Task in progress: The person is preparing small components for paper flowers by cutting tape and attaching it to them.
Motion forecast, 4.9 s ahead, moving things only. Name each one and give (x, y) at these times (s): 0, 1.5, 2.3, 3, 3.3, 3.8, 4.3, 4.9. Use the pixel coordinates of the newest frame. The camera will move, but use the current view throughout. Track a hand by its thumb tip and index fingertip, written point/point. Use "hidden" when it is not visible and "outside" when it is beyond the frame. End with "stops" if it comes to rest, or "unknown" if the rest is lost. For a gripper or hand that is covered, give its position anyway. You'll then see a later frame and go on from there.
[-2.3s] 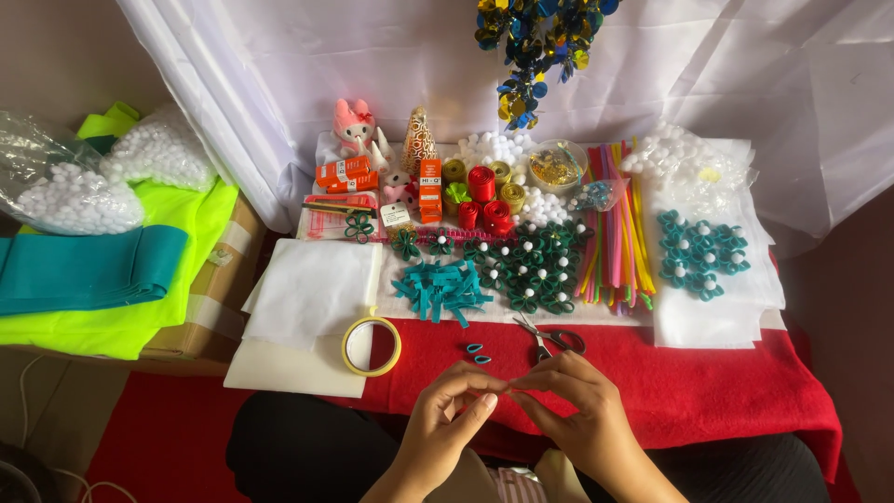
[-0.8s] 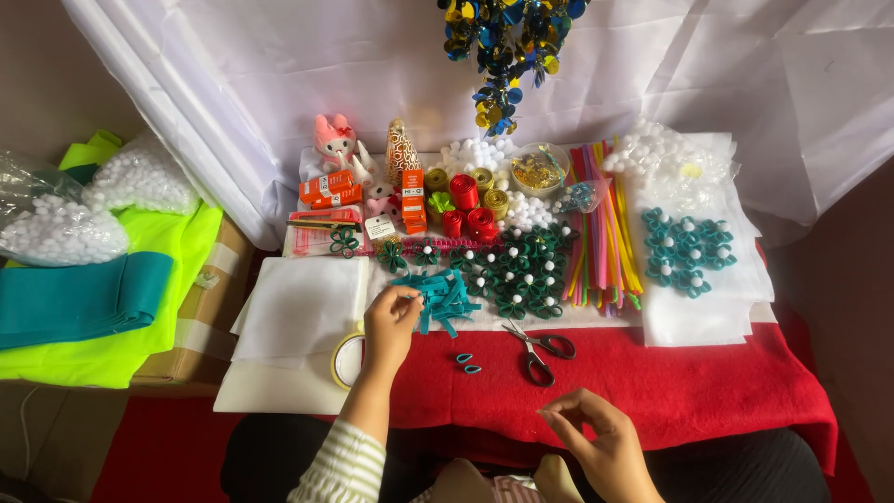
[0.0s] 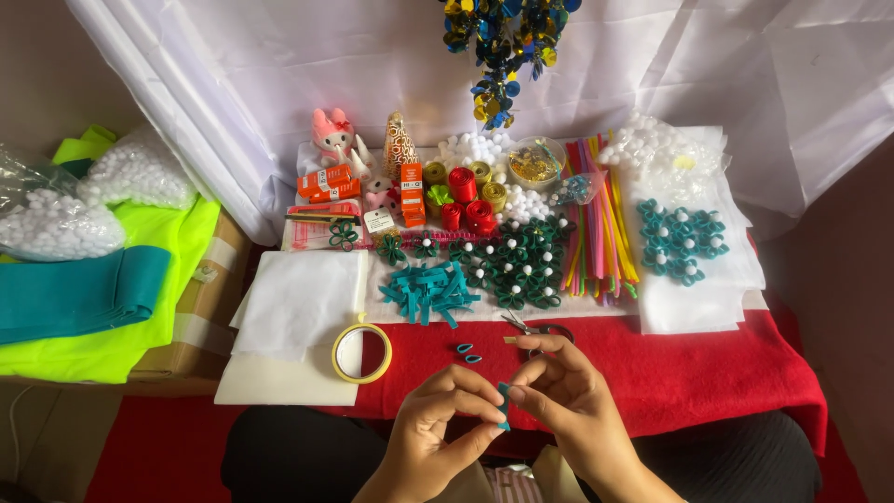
small masking tape piece: (510, 340) (508, 356) (510, 356) (516, 408) (509, 409) (505, 404) (502, 401) (499, 400)
left hand: (499, 434)/(499, 426) (493, 422)/(490, 414) (502, 423)/(493, 398) (491, 412)/(493, 402) (495, 420)/(491, 403) (490, 411)/(489, 397) stops
right hand: (516, 397)/(516, 340) (518, 410)/(517, 357) (515, 408)/(517, 356) (534, 440)/(523, 412) (530, 437)/(517, 413) (529, 434)/(512, 409) (525, 431)/(510, 404) (522, 428)/(507, 403)

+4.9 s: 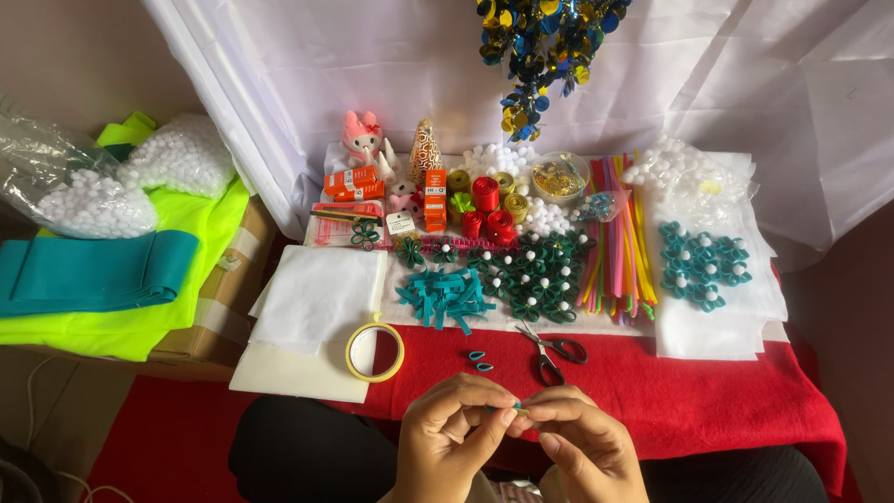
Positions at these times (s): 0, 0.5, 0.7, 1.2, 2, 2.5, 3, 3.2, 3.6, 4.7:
yellow masking tape roll: (374, 352) (374, 352) (374, 352) (374, 352) (374, 352) (374, 352) (374, 352) (374, 352) (374, 352) (429, 378)
black-handled scissors: (545, 348) (545, 348) (545, 348) (545, 348) (545, 348) (545, 348) (545, 348) (545, 348) (549, 345) (576, 384)
small teal ribbon piece: (517, 405) (509, 398) (519, 403) (525, 408) (528, 422) (530, 431) (499, 369) (484, 350) (479, 346) (475, 341)
left hand: (512, 418)/(508, 407) (503, 411)/(502, 398) (511, 412)/(513, 402) (519, 426)/(519, 420) (517, 437)/(533, 431) (516, 437)/(524, 424) (491, 383)/(491, 372) (480, 358)/(480, 350) (471, 354)/(473, 349) (435, 422)/(422, 345)
right hand: (544, 443)/(530, 416) (535, 443)/(532, 423) (527, 440)/(522, 419) (533, 443)/(531, 416) (533, 444)/(539, 423) (532, 444)/(540, 434) (547, 395)/(552, 370) (567, 382)/(568, 365) (563, 391)/(571, 360) (593, 412)/(580, 396)

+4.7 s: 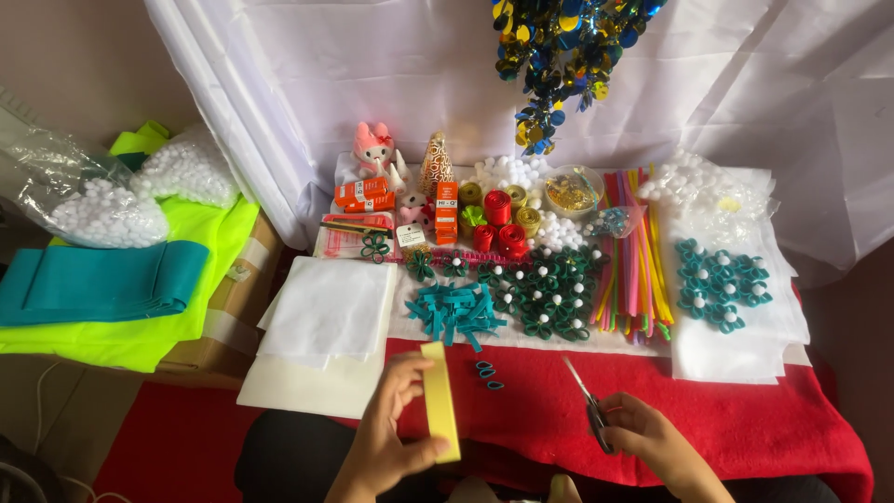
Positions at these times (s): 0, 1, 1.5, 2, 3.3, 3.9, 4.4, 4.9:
yellow masking tape roll: (440, 401) (539, 498) (542, 497) (539, 492) outside stops
black-handled scissors: (592, 408) (617, 439) (623, 438) (615, 430) (620, 483) (621, 484) (620, 480) (617, 478)
left hand: (446, 448)/(433, 366) outside/(550, 476) outside/(547, 464) (513, 494)/(546, 431) outside/(548, 456) stops
right hand: (608, 434)/(594, 416) (561, 438)/(581, 421) (565, 440)/(585, 420) (563, 442)/(584, 416) outside outside outside outside

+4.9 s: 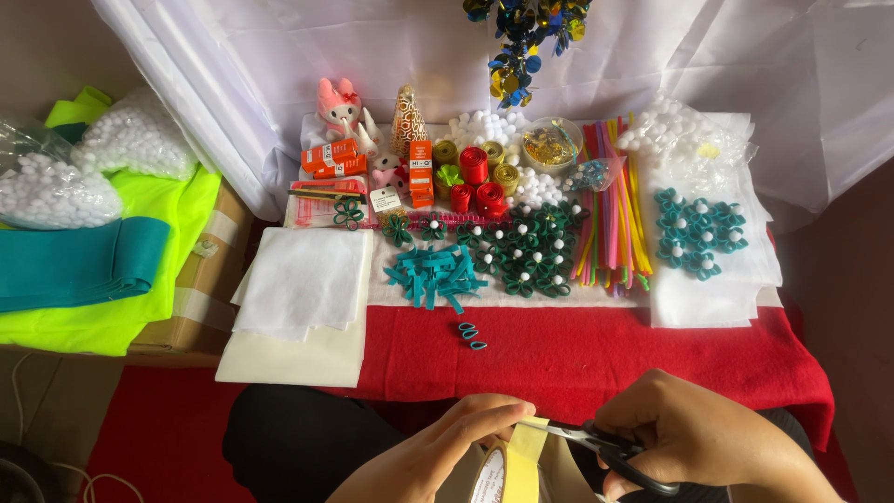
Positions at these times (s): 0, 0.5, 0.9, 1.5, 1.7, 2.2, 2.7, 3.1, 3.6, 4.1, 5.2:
yellow masking tape roll: (506, 475) (503, 475) (504, 479) (361, 329) (354, 335) stops
black-handled scissors: (592, 440) (589, 436) (588, 427) (571, 364) (578, 363) (606, 373) (608, 388) (596, 393) (522, 421) (521, 423) (519, 414)
narrow masking tape strip: hidden hidden (541, 415) (392, 296) (365, 274) (521, 384) (528, 387) (517, 389) (497, 367) stops
left hand: (486, 499)/(524, 418) outside/(520, 417) (492, 502)/(518, 423) (380, 350)/(353, 271) (410, 344)/(361, 274) (478, 453)/(480, 349) (504, 406)/(511, 379) (504, 398)/(504, 395) (481, 388)/(489, 376) stops
right hand: (607, 495)/(623, 475) (603, 488)/(616, 473) (595, 492)/(614, 455) (565, 399)/(569, 376) (561, 403)/(561, 362) (548, 390)/(548, 369) (547, 398)/(551, 387) (540, 401)/(544, 382) (505, 464)/(511, 451) (506, 465)/(513, 462) (506, 454)/(518, 455)

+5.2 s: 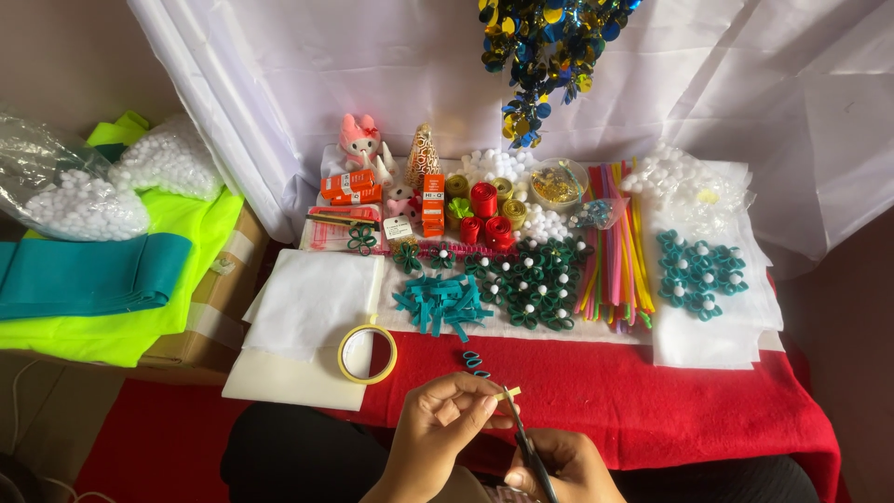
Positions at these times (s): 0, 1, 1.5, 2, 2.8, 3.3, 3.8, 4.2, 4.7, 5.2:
black-handled scissors: (524, 437) (527, 429) (541, 367) (534, 358) stops
small teal ribbon piece: hidden hidden hidden hidden hidden hidden hidden (428, 305) (496, 369) (519, 404)
narrow masking tape strip: (506, 394) (493, 387) (446, 368) (455, 374) (510, 398) (541, 388) (550, 388) (539, 392) hidden hidden
left hand: (493, 407)/(499, 395) (486, 400)/(492, 394) (443, 390)/(447, 371) (441, 394)/(458, 378) (491, 428)/(503, 406) (482, 346)/(481, 330) (460, 320)/(463, 310) (424, 309)/(424, 301) (490, 394)/(491, 382) (507, 421)/(514, 415)
right hand: (510, 478)/(522, 480) (508, 459)/(527, 460) (543, 390)/(558, 363) (543, 378)/(551, 353) (519, 410)/(517, 406) (550, 399)/(547, 396) (557, 398)/(552, 396) (549, 403)/(545, 402) (544, 390)/(545, 347) (537, 400)/(538, 342)

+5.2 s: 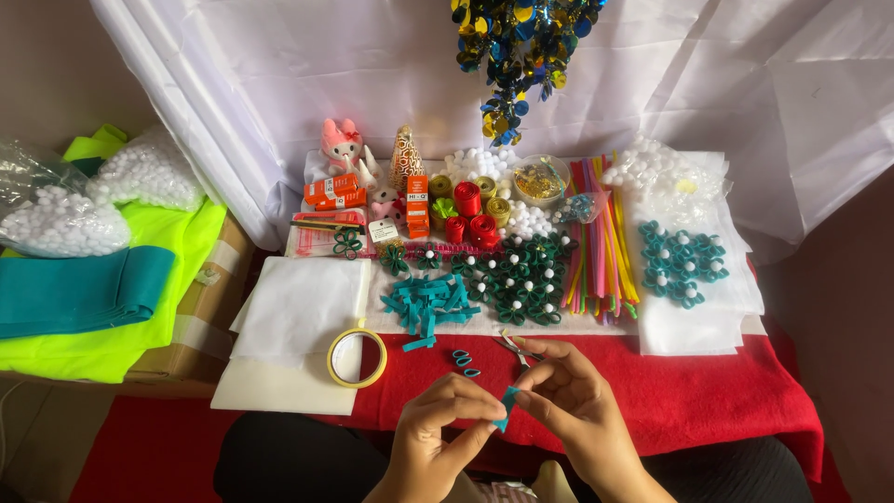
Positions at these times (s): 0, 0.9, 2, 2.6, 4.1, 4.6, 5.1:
small teal ribbon piece: (506, 408) (505, 405) (495, 394) (497, 402) (483, 409) (480, 409) (496, 399)
narrow masking tape strip: hidden (514, 353) (532, 354) (516, 389) (501, 408) stops
left hand: (494, 427)/(499, 420) (497, 425)/(493, 416) (493, 406)/(488, 392) (492, 413)/(491, 399) (494, 415)/(489, 404) (494, 415)/(487, 397) (489, 410)/(491, 398)
right hand: (524, 403)/(523, 345) (520, 418)/(517, 356) (525, 412)/(541, 359) (530, 425)/(523, 392) (526, 433)/(508, 412) (523, 432)/(506, 407) (504, 432)/(503, 417)

